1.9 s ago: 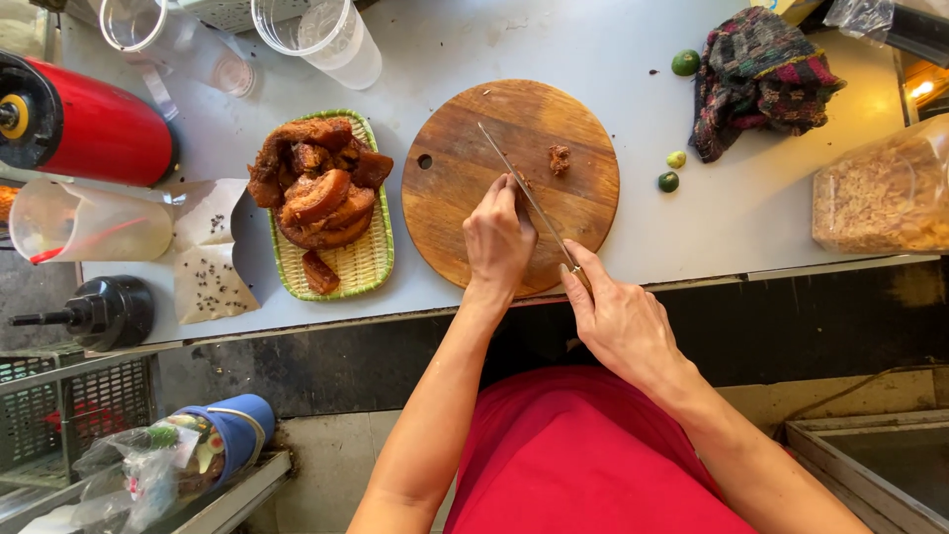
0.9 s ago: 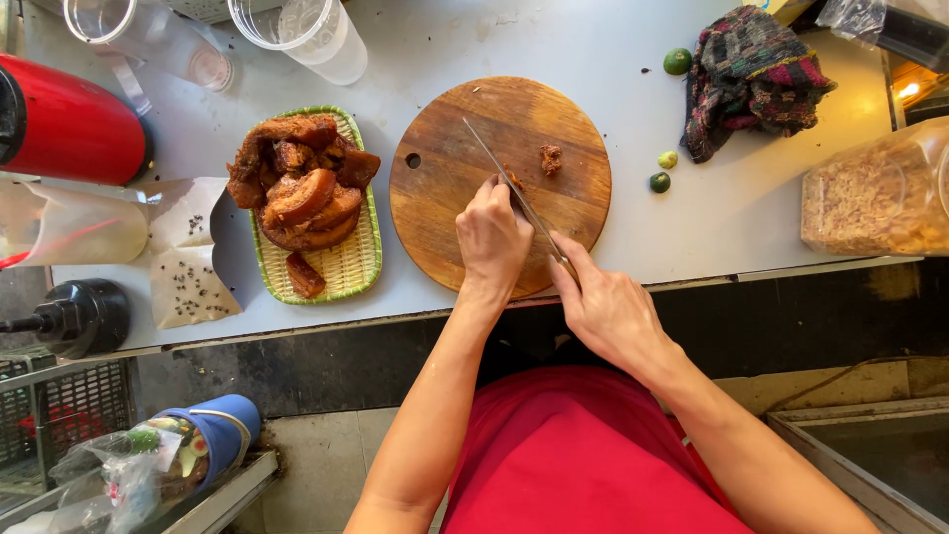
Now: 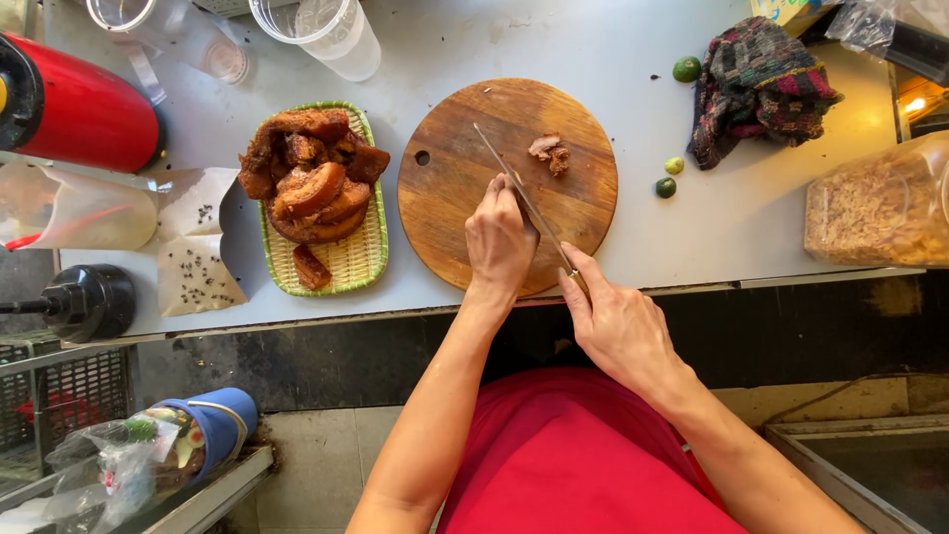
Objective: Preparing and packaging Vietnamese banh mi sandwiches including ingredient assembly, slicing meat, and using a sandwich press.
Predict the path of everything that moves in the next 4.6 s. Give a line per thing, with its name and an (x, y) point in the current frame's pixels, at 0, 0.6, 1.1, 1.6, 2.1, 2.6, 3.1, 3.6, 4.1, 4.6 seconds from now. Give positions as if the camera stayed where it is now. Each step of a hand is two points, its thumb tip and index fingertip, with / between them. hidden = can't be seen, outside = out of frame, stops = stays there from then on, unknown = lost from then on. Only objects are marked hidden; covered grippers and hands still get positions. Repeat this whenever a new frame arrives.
kitchen knife with wooden handle: (532, 208) (533, 212) (545, 225) (535, 201) (529, 192) (533, 197) (544, 204) (523, 192) (547, 219) (532, 202)
right hand: (567, 280)/(571, 245) (567, 276)/(568, 240) (571, 278)/(570, 243) (570, 269)/(572, 233) (563, 257)/(565, 221) (565, 263)/(566, 230) (574, 268)/(578, 233) (559, 258)/(561, 223) (574, 277)/(575, 240) (565, 257)/(563, 226)

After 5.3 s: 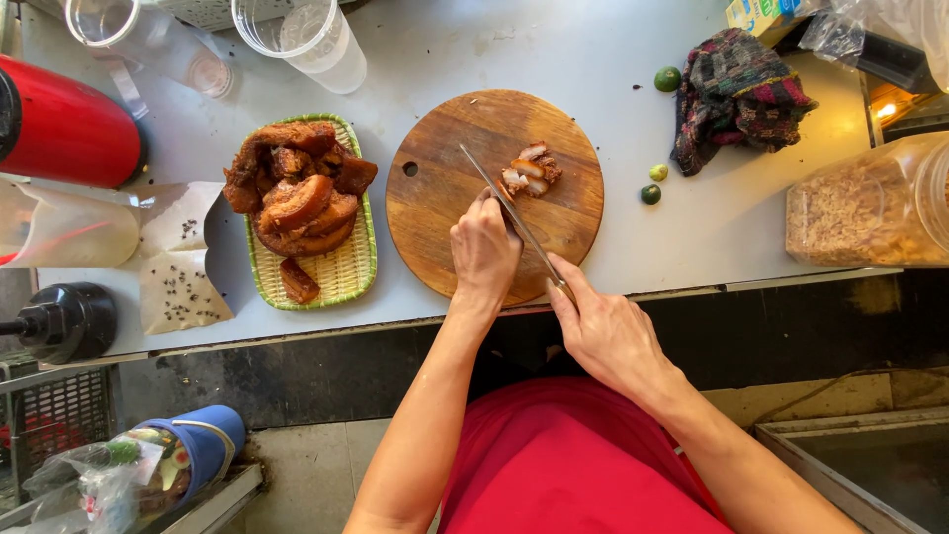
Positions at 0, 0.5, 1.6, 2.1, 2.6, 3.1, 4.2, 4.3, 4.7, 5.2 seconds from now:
kitchen knife with wooden handle: (520, 225) (504, 207) (529, 240) (520, 228) (532, 241) (519, 226) (533, 233) (521, 214) (518, 225) (513, 217)
right hand: (553, 291)/(555, 252) (540, 272)/(541, 238) (564, 311)/(567, 271) (554, 291)/(555, 253) (561, 297)/(560, 261) (556, 288)/(556, 254) (565, 291)/(563, 254) (558, 271)/(558, 240) (559, 288)/(559, 252) (554, 280)/(553, 244)

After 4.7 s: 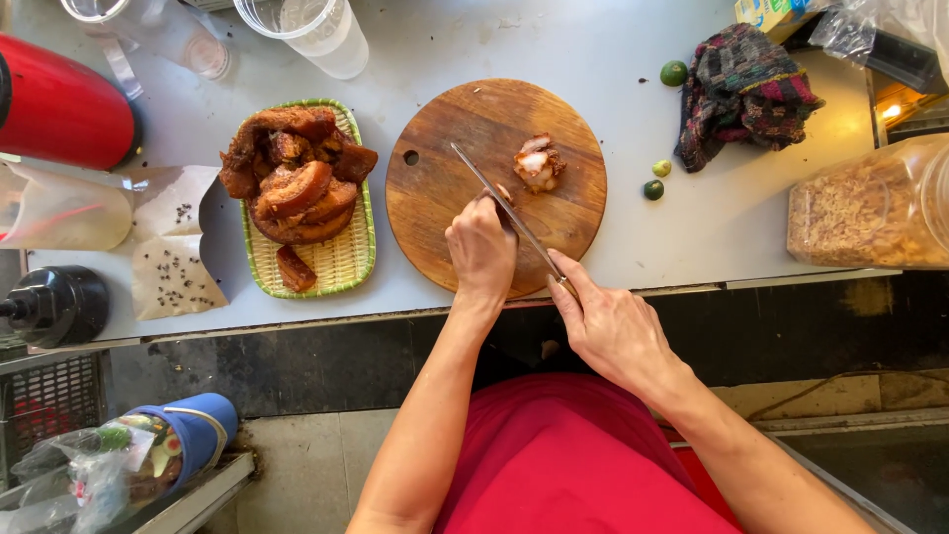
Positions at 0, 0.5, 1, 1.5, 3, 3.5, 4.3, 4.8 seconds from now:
kitchen knife with wooden handle: (516, 221) (511, 213) (534, 237) (527, 224) (548, 234) (530, 232) (536, 244) (528, 234)
left hand: (499, 207)/(498, 193) (491, 213)/(496, 199) (493, 206)/(495, 194) (488, 225)/(490, 207) (501, 216)/(500, 201) (505, 223)/(504, 208) stops
right hand: (557, 285)/(557, 249) (551, 277)/(551, 241) (572, 301)/(567, 259) (566, 301)/(565, 266) (574, 287)/(571, 254) (564, 294)/(565, 258) (570, 306)/(567, 266) (561, 291)/(560, 258)

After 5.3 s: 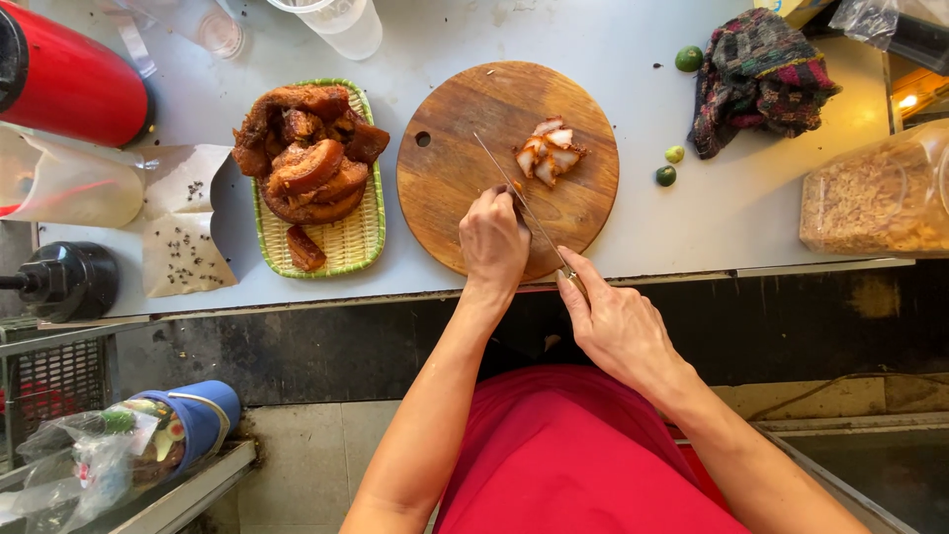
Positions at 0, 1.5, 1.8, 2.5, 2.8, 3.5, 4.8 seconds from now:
kitchen knife with wooden handle: (534, 217) (538, 208) (542, 222) (527, 206) (556, 235) (527, 237) (407, 211)
left hand: (508, 213)/(507, 191) (513, 201)/(513, 187) (514, 200)/(516, 190) (517, 204)/(515, 195) (510, 200)/(505, 191) (508, 205)/(509, 199) (366, 181)/(353, 155)
right hand: (566, 284)/(568, 249) (568, 275)/(571, 241) (571, 283)/(575, 250) (562, 261)/(567, 228) (594, 287)/(595, 256) (567, 296)/(571, 259) (461, 280)/(444, 224)

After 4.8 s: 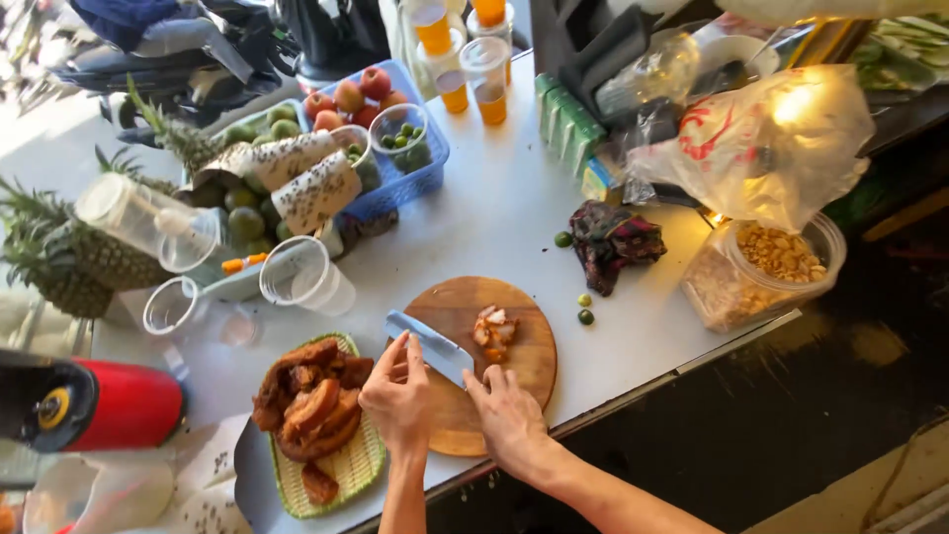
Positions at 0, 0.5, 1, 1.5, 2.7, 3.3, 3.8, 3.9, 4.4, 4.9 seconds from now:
kitchen knife with wooden handle: (442, 353) (776, 330) hidden hidden hidden hidden hidden hidden hidden hidden
left hand: (415, 342)/(405, 332) outside outside outside outside outside outside outside outside outside
right hand: (492, 416)/(471, 375) outside outside outside outside outside outside outside outside outside

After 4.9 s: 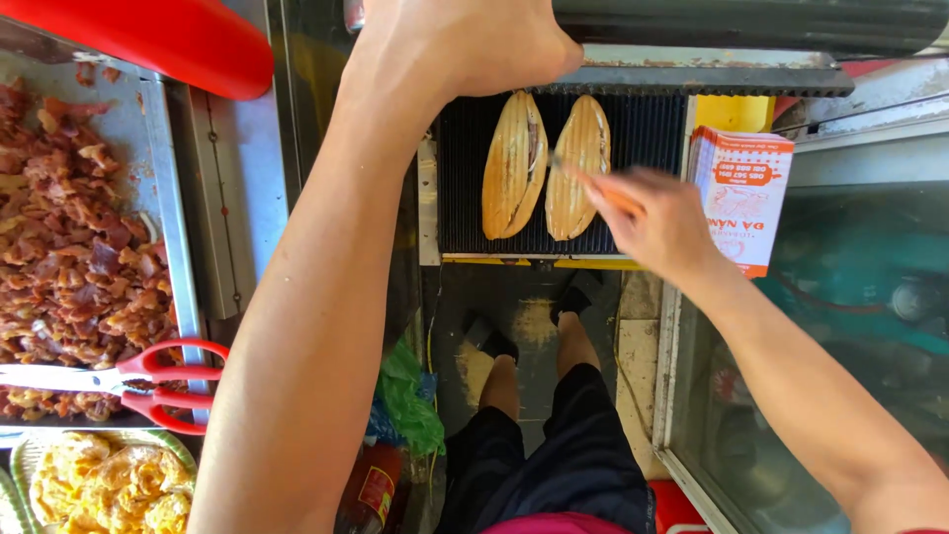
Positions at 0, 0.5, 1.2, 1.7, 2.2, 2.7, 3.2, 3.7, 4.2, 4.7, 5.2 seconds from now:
basting brush with orange handle: (602, 188) (652, 223) (607, 165) stops
steel sandwich press lid with handle: (638, 52) (622, 87) (457, 212) (436, 206) (436, 206) (436, 206) (436, 206) (436, 206) (436, 206) (468, 145) (513, 38)
white and orange paper sandwich bag: (740, 202) (740, 202) (662, 243) (624, 472) outside outside outside outside outside (384, 398) (260, 255)
metal tongs: outside outside outside outside outside outside outside outside outside (505, 451) (445, 295)
left hand: (546, 40)/(523, 27) (533, 150)/(526, 95) (447, 378)/(436, 358) (624, 472)/(580, 413) outside outside outside outside (379, 494)/(374, 488) (382, 362)/(372, 349) (283, 191)/(258, 165)
right hand: (591, 194)/(583, 178) (645, 234)/(645, 220) (674, 286)/(694, 292) (600, 350)/(586, 327) outside outside outside outside outside (547, 469)/(526, 459) (465, 325)/(461, 315)

